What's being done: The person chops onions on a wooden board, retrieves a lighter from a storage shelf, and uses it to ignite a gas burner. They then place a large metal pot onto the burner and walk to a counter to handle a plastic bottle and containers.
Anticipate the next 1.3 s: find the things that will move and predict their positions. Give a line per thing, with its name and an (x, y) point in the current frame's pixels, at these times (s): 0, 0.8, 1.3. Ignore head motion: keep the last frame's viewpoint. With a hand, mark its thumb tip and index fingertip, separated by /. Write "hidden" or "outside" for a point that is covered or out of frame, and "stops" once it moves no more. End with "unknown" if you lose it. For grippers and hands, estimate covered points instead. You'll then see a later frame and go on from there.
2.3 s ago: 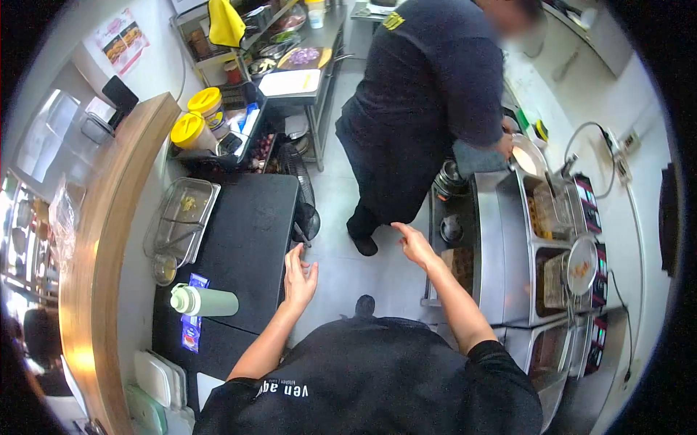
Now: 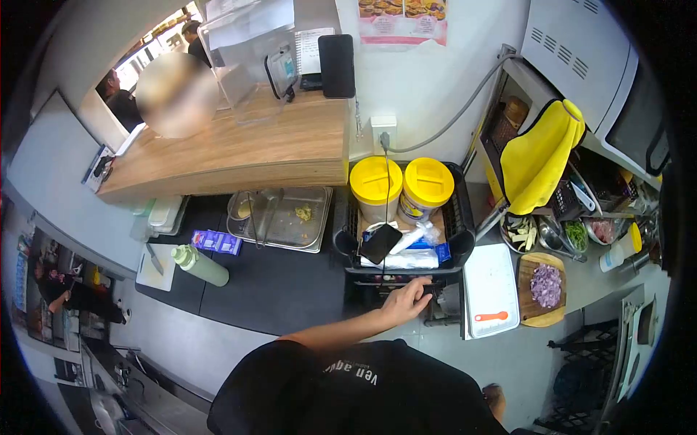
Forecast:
left hand: (427, 295)/(426, 280) (486, 338)/(486, 334) (588, 359)/(595, 348)
right hand: (485, 387)/(481, 391) (479, 416)/(475, 419) (534, 425)/(531, 426)

